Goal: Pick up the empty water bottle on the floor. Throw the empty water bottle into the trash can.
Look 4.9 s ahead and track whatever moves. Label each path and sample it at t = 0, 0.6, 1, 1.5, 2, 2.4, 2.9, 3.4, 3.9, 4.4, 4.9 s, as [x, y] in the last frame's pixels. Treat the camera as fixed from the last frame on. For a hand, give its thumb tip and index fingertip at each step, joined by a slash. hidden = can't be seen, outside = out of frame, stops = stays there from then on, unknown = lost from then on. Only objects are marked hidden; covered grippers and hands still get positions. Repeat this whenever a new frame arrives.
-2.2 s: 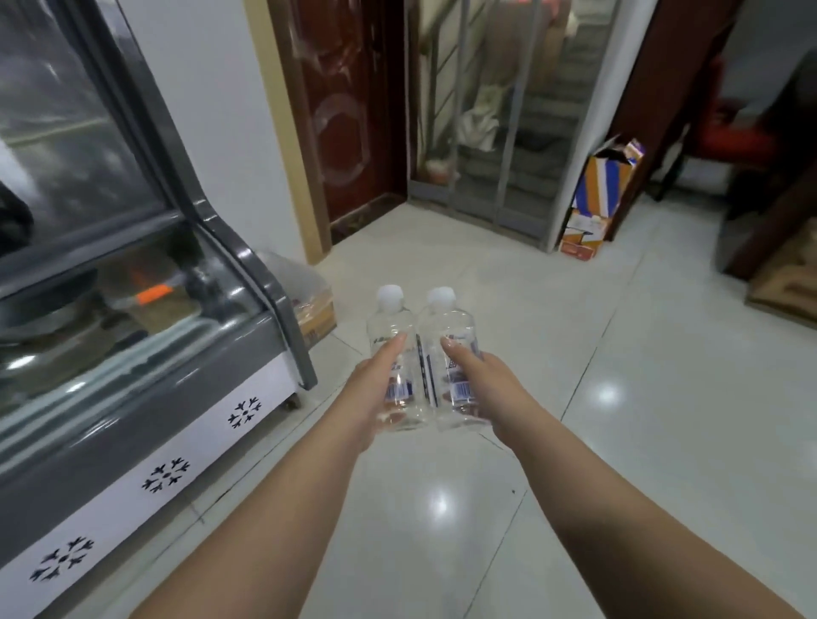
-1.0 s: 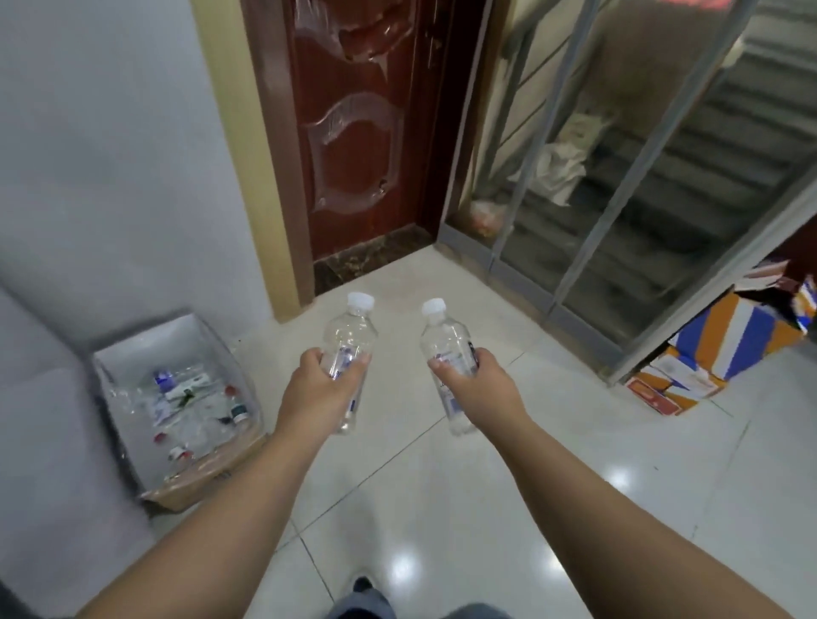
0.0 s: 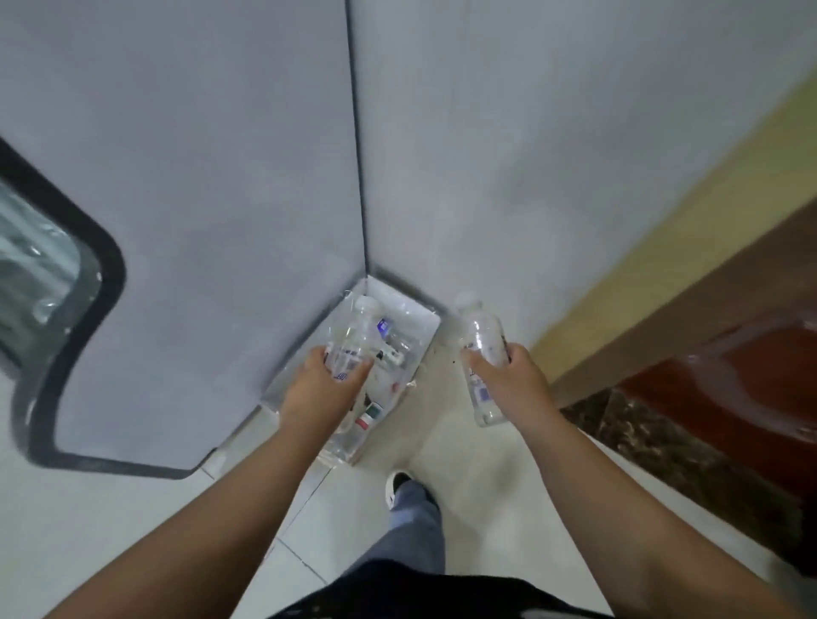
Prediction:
clear white-capped water bottle: [351, 351] [316, 329] [335, 354] [345, 369] [357, 381] [362, 383] [362, 383] [362, 383] hidden hidden hidden
clear white-capped water bottle: [485, 361] [415, 259] [392, 274] [377, 347] [373, 365] [375, 363] [375, 363] [375, 363] hidden hidden hidden
left hand: [370, 353]/[331, 346] [338, 296]/[296, 322] [348, 323]/[324, 352] [352, 353]/[340, 378] [357, 364]/[347, 382] [320, 301]/[324, 307] [259, 232]/[256, 241] unknown
right hand: [466, 346]/[485, 356] [398, 258]/[413, 255] [388, 279]/[390, 273] [364, 351]/[374, 334] [372, 355]/[376, 342] [347, 286]/[347, 291] [296, 215]/[291, 225] outside unknown

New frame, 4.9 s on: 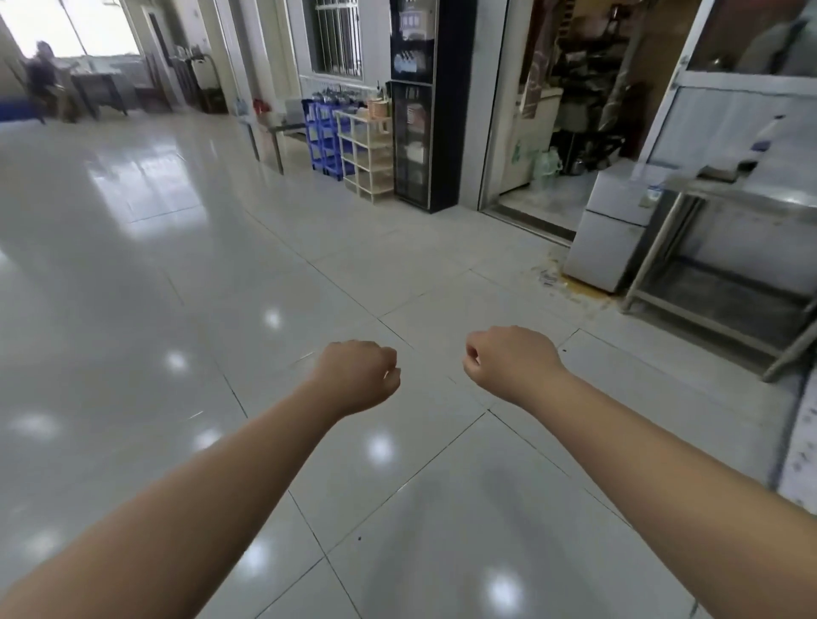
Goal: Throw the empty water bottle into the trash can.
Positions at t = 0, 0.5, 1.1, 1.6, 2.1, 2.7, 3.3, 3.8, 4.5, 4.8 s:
clear white-capped water bottle: [545, 276] [545, 276] [545, 276] [545, 276] [545, 276] [545, 276] [545, 276] [543, 275] [542, 263] [554, 223]
clear white-capped water bottle: [551, 283] [551, 283] [551, 283] [551, 283] [551, 283] [551, 283] [551, 283] [551, 283] [555, 254] [572, 206]
left hand: [399, 359]/[388, 357] [439, 298]/[433, 304] [469, 213]/[466, 219] [497, 180]/[494, 186] [509, 162]/[507, 167] [545, 159]/[543, 165] [557, 194]/[556, 199] [549, 254]/[546, 257] [550, 244]/[546, 243] [563, 198]/[558, 201]
right hand: [471, 345]/[476, 351] [492, 299]/[492, 307] [500, 222]/[500, 228] [520, 186]/[518, 191] [526, 170]/[525, 176] [554, 168]/[553, 173] [568, 202]/[565, 206] [555, 260]/[555, 266] [553, 249]/[561, 259] [569, 202]/[580, 211]

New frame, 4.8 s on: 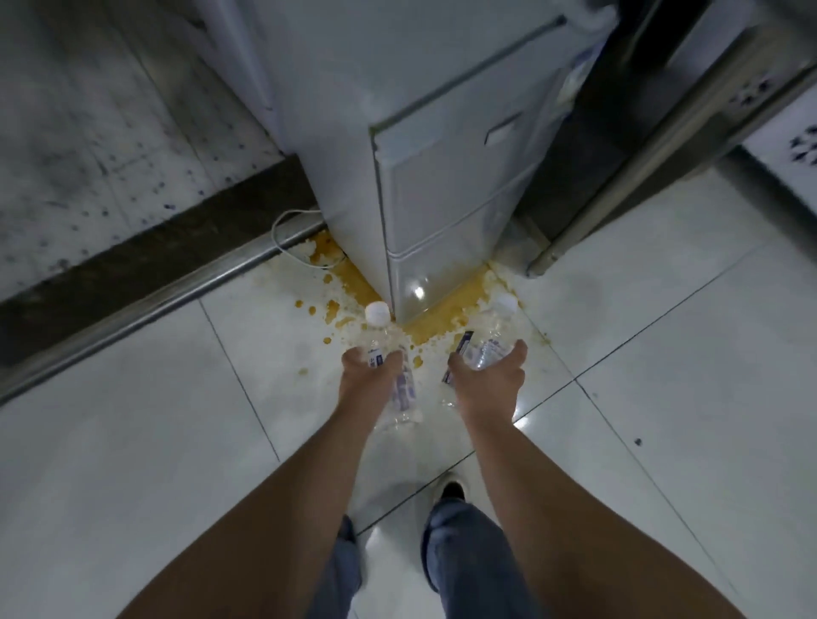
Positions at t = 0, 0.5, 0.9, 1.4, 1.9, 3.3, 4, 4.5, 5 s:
clear white-capped water bottle: [391, 365] [451, 393] outside hidden hidden hidden hidden hidden outside
clear white-capped water bottle: [481, 351] [651, 515] hidden hidden hidden hidden hidden hidden hidden
left hand: [398, 350]/[362, 347] [514, 465]/[427, 413] unknown
right hand: [455, 351]/[518, 336] [597, 519]/[729, 441] unknown

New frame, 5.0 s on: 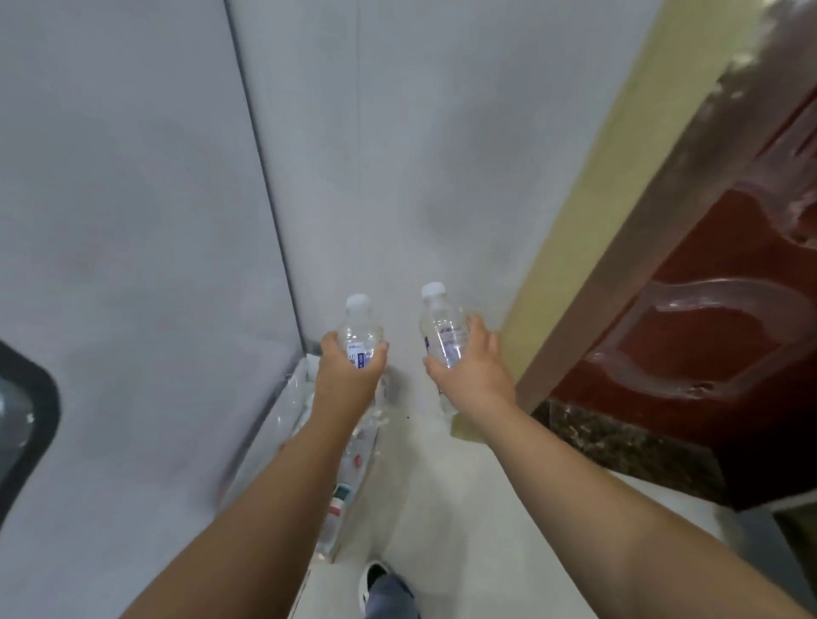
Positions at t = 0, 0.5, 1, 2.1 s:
clear white-capped water bottle: [364, 359] [273, 340] [292, 400] [314, 457]
clear white-capped water bottle: [446, 346] [341, 291] [319, 352] [329, 432]
left hand: [384, 339]/[348, 330] [286, 320]/[249, 339] [296, 377]/[265, 415] [310, 448]/[298, 467]
right hand: [427, 351]/[470, 307] [332, 301]/[344, 268] [317, 363]/[309, 335] [320, 436]/[324, 424]

